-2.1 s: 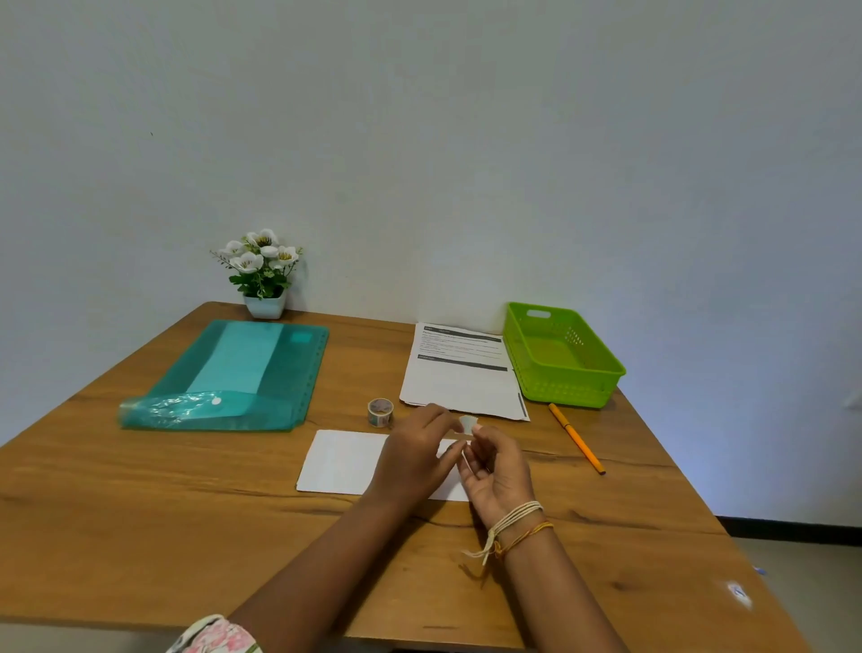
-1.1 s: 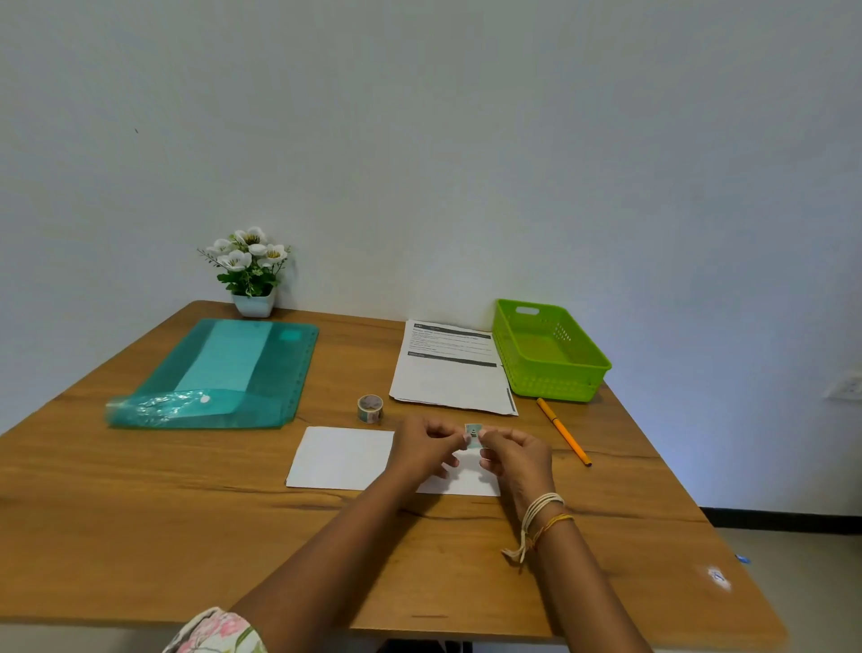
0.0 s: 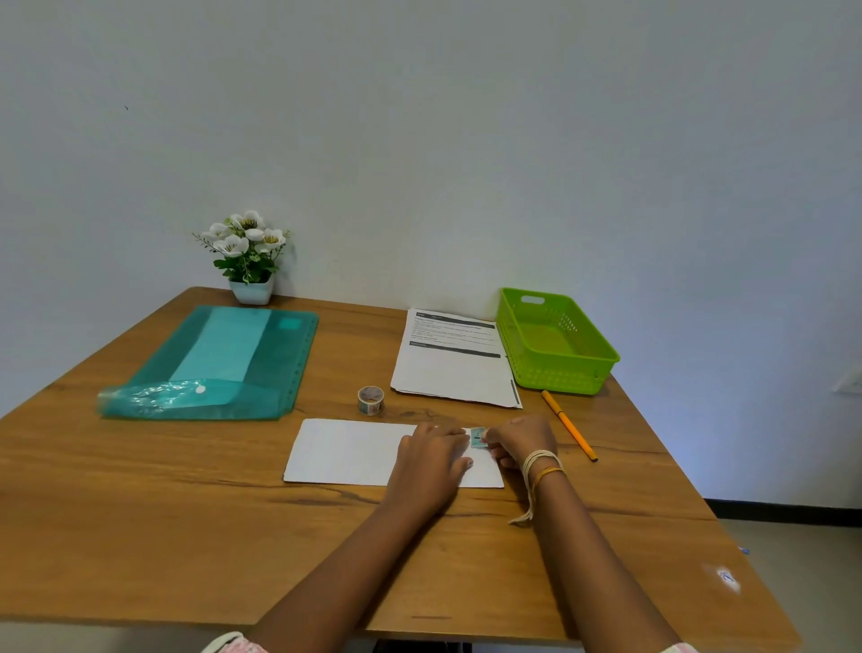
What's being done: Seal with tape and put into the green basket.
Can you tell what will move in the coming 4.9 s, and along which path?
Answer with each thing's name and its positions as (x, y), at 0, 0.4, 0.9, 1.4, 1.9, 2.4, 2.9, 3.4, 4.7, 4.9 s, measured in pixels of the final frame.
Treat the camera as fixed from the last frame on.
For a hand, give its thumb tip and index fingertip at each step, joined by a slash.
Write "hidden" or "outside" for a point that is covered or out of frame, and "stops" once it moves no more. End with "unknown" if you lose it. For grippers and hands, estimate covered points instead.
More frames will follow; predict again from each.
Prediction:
small teal patterned tape piece: (478, 438) (477, 437) (477, 440) (478, 440) (480, 441) (475, 431) (444, 351) (513, 307) (533, 322) (532, 322)
white envelope: (384, 454) (384, 454) (384, 454) (384, 454) (386, 467) (424, 518) (476, 457) (530, 381) (554, 332) (551, 335)
left hand: (473, 450)/(469, 426) (473, 449)/(478, 429) (471, 448)/(478, 433) (471, 448)/(474, 435) (474, 453)/(456, 423) (455, 454)/(427, 432) (447, 387)/(435, 392) (494, 420)/(474, 444) (537, 338)/(529, 332) (526, 341)/(519, 331)
right hand: (484, 437)/(489, 443) (481, 439)/(487, 448) (483, 442)/(480, 434) (482, 442)/(475, 416) (486, 457)/(486, 450) (496, 447)/(494, 431) (489, 443)/(482, 440) (538, 385)/(535, 378) (581, 351)/(580, 343) (579, 346)/(581, 343)

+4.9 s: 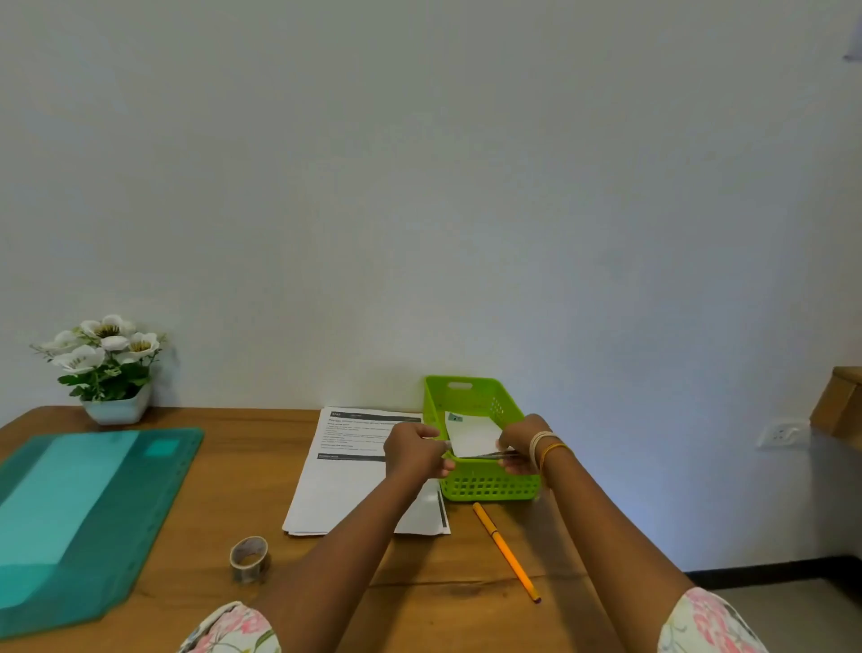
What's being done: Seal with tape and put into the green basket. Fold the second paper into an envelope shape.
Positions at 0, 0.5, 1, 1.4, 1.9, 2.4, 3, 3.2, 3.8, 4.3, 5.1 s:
small tape roll: (249, 559) (249, 559) (249, 559) (234, 530) (229, 513) (219, 527) stops
printed paper sheet: (350, 471) (350, 471) (350, 471) (350, 480) (331, 478) (332, 543) outside outside outside outside outside
left hand: (444, 449)/(437, 437) (336, 505)/(350, 498) (255, 568)/(225, 524) (247, 538)/(230, 506) (247, 533)/(209, 481) (211, 558)/(217, 545) (170, 608)/(163, 557) (177, 599)/(163, 544) (136, 592)/(160, 560) (201, 619)/(218, 572) outside/(211, 608)
right hand: (504, 448)/(506, 446) (427, 492)/(418, 485) (320, 563)/(325, 547) (320, 523)/(327, 522) (325, 526)/(328, 530) (432, 605)/(420, 609) outside/(447, 634) (440, 617)/(402, 637) outside/(283, 610) (285, 634)/(286, 618) outside/(286, 635)

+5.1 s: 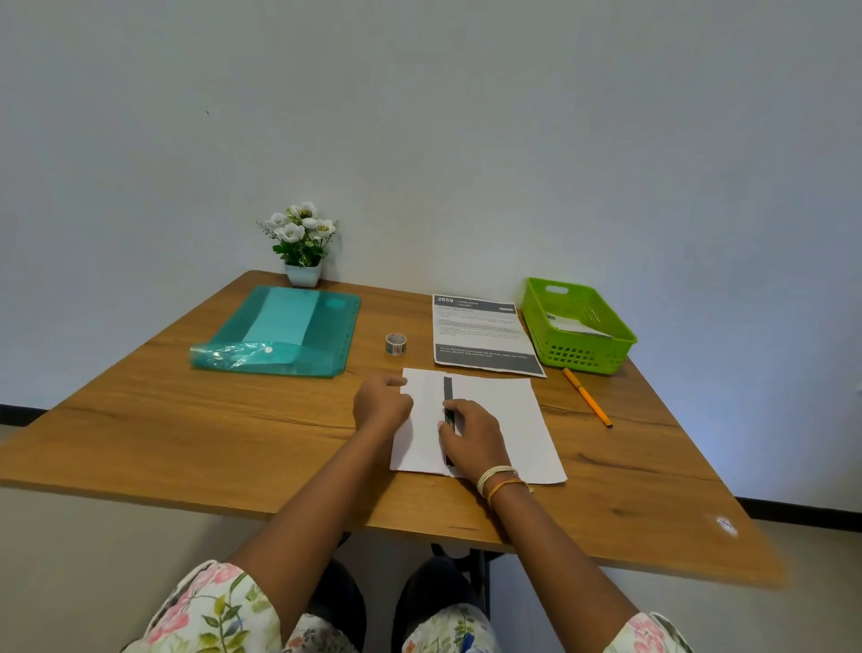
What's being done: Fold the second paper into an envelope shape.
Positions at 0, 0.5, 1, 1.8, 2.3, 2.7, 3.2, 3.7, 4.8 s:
printed paper sheet: (482, 420) (484, 421) (474, 424) (458, 419) (461, 426) (463, 422) (463, 418) (455, 417) (518, 410)
left hand: (401, 401)/(400, 378) (422, 385)/(423, 368) (445, 416)/(443, 396) (422, 385)/(419, 369) (438, 397)/(444, 381) (449, 419)/(452, 398) (439, 418)/(440, 389) (427, 415)/(426, 386) (300, 380)/(285, 357)
right hand: (440, 419)/(444, 401) (441, 377)/(430, 400) (467, 412)/(481, 410) (449, 401)/(458, 410) (478, 409)/(462, 393) (480, 420)/(467, 395) (473, 425)/(476, 395) (464, 429)/(467, 399) (357, 393)/(358, 385)

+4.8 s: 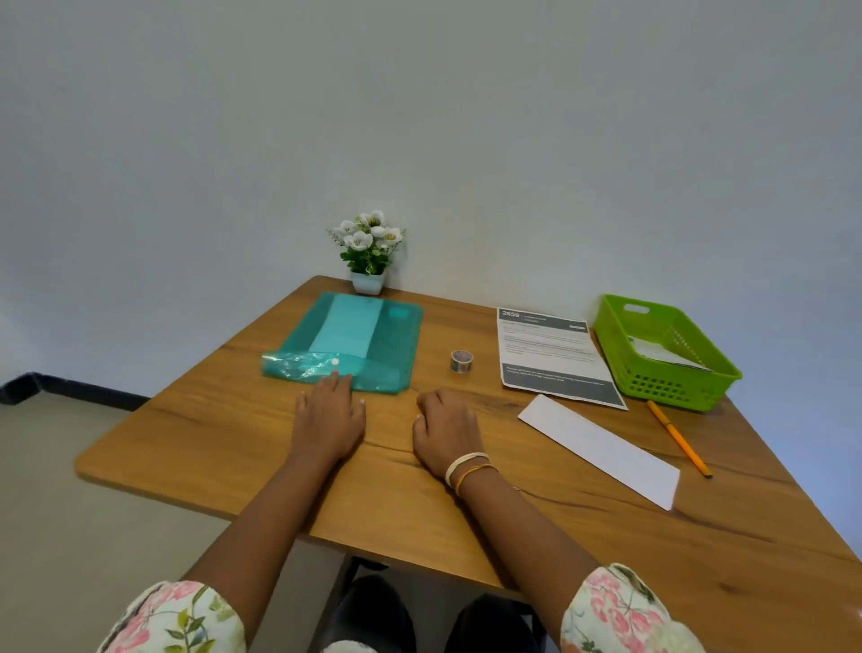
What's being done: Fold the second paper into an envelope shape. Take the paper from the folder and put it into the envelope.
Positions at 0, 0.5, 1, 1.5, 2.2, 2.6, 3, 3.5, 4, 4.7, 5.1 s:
teal plastic folder: (350, 342) (365, 345) (370, 352) (374, 356) (374, 350) (374, 352) (374, 354) (368, 352) (381, 360) (365, 344) (358, 344)
white envelope with yellow flap strip: (345, 331) (345, 331) (345, 331) (345, 331) (360, 339) (360, 343) (356, 353) (380, 361) (446, 308) (440, 360) (438, 367)
left hand: (362, 397)/(348, 372) (387, 411)/(390, 393) (325, 376)/(329, 369) (345, 402)/(340, 381) (348, 405)/(339, 359) (350, 404)/(342, 362) (349, 402)/(342, 364) (350, 397)/(345, 371) (358, 381)/(344, 375) (379, 409)/(376, 394) (378, 402)/(369, 379)
right hand: (419, 416)/(420, 406) (381, 377)/(381, 353) (406, 405)/(394, 397) (394, 400)/(400, 410) (380, 378)/(385, 373) (388, 380)/(389, 381) (370, 402)/(380, 398) (426, 355)/(427, 343) (542, 312)/(553, 295) (449, 394)/(467, 385) (448, 403)/(467, 394)

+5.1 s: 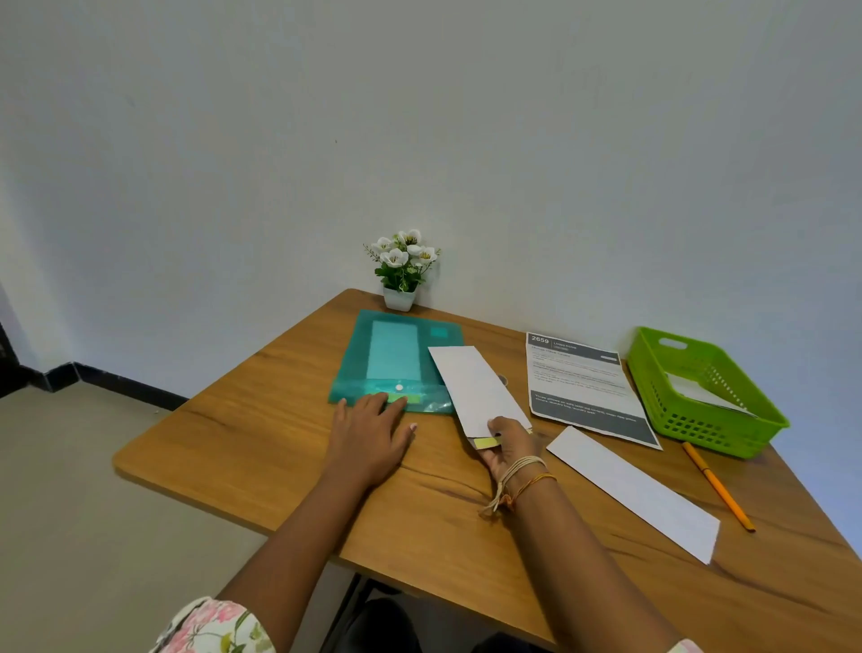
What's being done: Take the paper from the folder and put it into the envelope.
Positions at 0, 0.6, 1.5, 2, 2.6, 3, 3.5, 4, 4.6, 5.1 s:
printed paper sheet: (634, 490) (634, 490) (634, 490) (634, 490) (634, 490) (634, 490) (634, 490) (634, 490) (634, 490) (613, 497)
teal plastic folder: (397, 361) (372, 348) stops
white envelope with yellow flap strip: (478, 392) (466, 411) (493, 413) (495, 415) (493, 416) (498, 408) (489, 419) (479, 404) (479, 413) (486, 402)
left hand: (412, 420)/(402, 396) (397, 398)/(373, 371) (515, 459)/(507, 427) (514, 464)/(512, 437) (511, 456)/(515, 444) (497, 412)/(476, 386) (461, 395)/(507, 414) (480, 394)/(502, 408) (481, 393)/(497, 402) (468, 375)/(505, 398)
right hand: (481, 428)/(501, 420) (503, 453)/(504, 450) (532, 458)/(525, 454) (527, 468)/(522, 456) (511, 457)/(520, 456) (514, 447)/(518, 434) (502, 453)/(521, 452) (496, 462)/(492, 436) (527, 436)/(534, 405) (582, 479)/(621, 482)

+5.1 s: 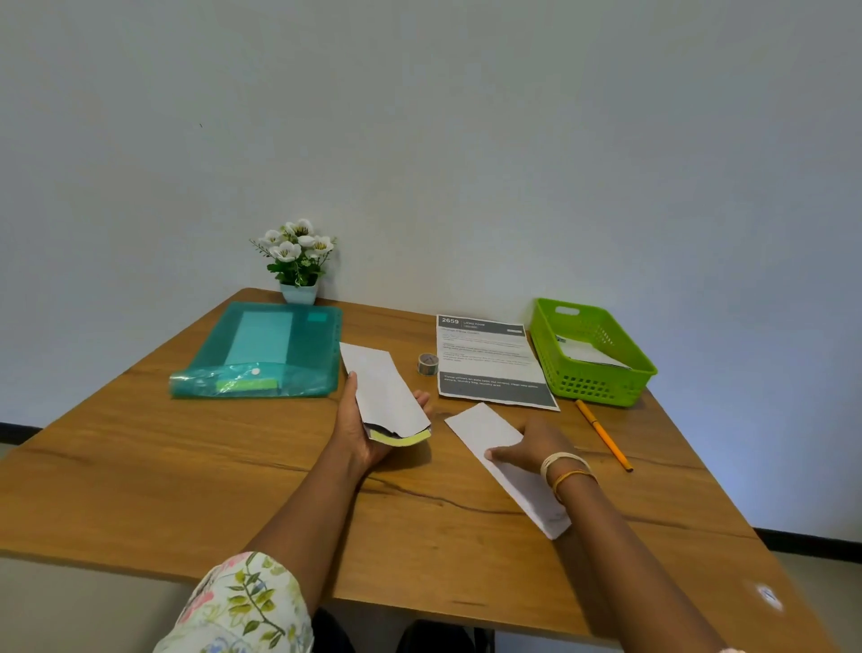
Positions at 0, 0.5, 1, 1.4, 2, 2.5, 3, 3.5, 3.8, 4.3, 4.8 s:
printed paper sheet: (506, 464) (507, 469) (507, 469) (507, 469) (507, 469) (507, 469) (507, 469) (507, 469) (485, 467) (482, 459) (436, 455)
white envelope with yellow flap strip: (384, 392) (384, 394) (379, 389) (375, 390) (371, 384) (361, 384) (364, 390) (375, 395) (381, 396) (373, 381) (366, 379)
left hand: (363, 367)/(406, 385) (361, 373)/(403, 384) (360, 379)/(400, 388) (360, 378)/(399, 387) (376, 374)/(397, 384) (357, 370)/(389, 377) (370, 379)/(388, 380) (374, 376)/(392, 379) (381, 373)/(388, 387) (371, 363)/(379, 369) (369, 366)/(390, 376)
right hand: (483, 452)/(518, 448) (410, 426)/(423, 400) (393, 432)/(390, 415) (381, 429)/(383, 404) (393, 419)/(390, 415) (391, 404)/(386, 388) (392, 413)/(391, 399) (420, 400)/(430, 383) (464, 459)/(512, 442) (463, 445)/(465, 439) (432, 472)/(420, 470)

